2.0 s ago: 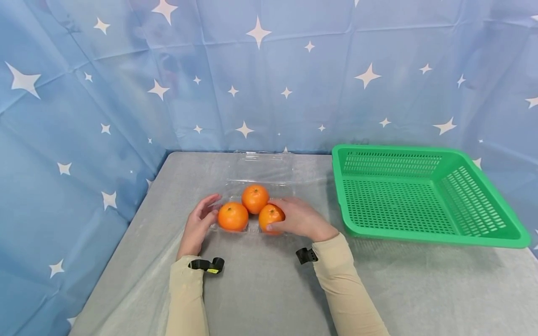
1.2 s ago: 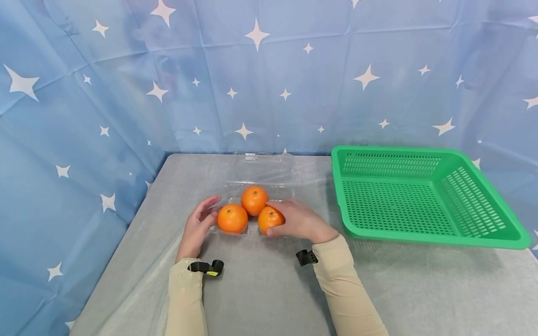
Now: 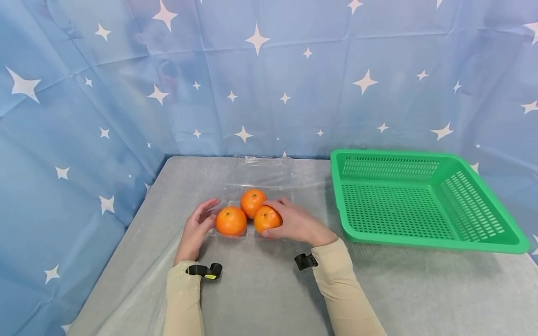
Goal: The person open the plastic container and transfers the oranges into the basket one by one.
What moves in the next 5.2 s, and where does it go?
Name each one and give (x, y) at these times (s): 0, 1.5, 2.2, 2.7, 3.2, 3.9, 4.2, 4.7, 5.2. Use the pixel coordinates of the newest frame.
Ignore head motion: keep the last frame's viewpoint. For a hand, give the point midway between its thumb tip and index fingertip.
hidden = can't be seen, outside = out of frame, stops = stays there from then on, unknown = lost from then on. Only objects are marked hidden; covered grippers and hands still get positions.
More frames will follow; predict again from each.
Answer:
orange: (268, 221) (268, 216) (269, 214) (272, 211) (272, 211) (267, 208) (268, 208) (268, 212) (273, 211)
right hand: (269, 221) (267, 214) (268, 212) (271, 208) (271, 208) (268, 206) (268, 205) (268, 209) (273, 208)

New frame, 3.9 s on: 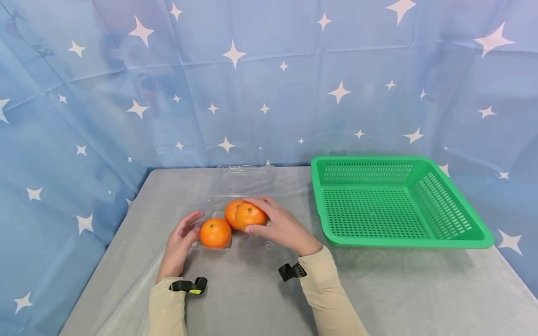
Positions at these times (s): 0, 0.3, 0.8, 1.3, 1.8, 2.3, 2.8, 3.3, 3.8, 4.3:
orange: (250, 217) (251, 217) (251, 221) (256, 220) (263, 215) (269, 213) (269, 211) (272, 207) (278, 202) (285, 198)
right hand: (251, 215) (251, 214) (251, 218) (255, 217) (263, 216) (268, 214) (269, 212) (272, 208) (279, 203) (286, 197)

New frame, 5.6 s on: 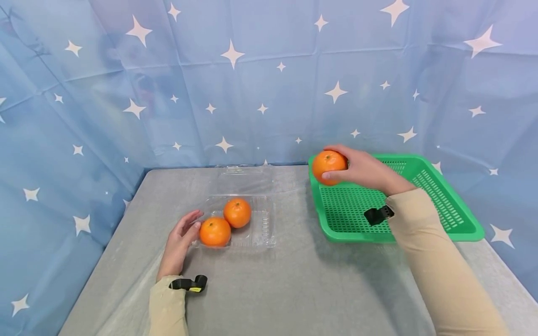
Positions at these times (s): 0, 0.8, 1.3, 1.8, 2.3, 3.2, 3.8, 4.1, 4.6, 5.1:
orange: (330, 168) (348, 164) (361, 169) (371, 172) (377, 171) (388, 177) (390, 180) (389, 180) stops
right hand: (330, 163) (351, 155) (361, 164) (372, 167) (380, 166) (392, 172) (395, 176) (394, 177) stops

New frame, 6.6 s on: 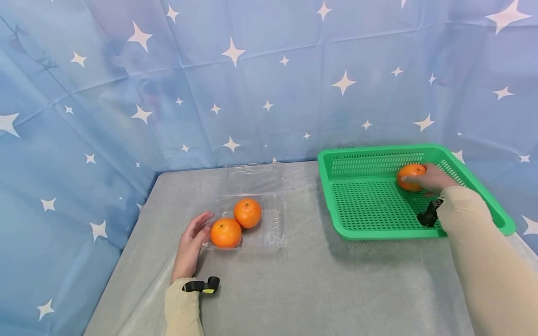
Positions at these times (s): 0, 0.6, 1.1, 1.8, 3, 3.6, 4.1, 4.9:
right hand: (417, 174) (422, 171) (423, 165) (390, 160) (334, 167) (314, 179) (299, 193) (280, 203)

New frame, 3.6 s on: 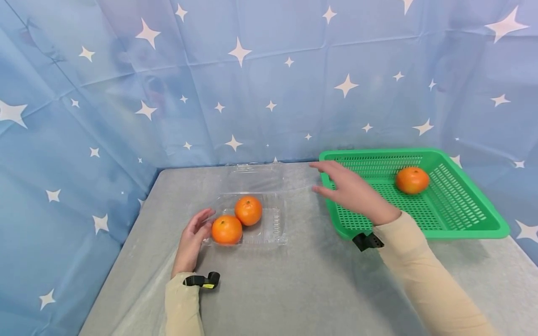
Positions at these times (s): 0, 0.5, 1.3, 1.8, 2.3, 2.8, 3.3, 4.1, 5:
right hand: (317, 178) (302, 192) (283, 201) (276, 199) (273, 198) (271, 200) (263, 207) (258, 215) (256, 216)

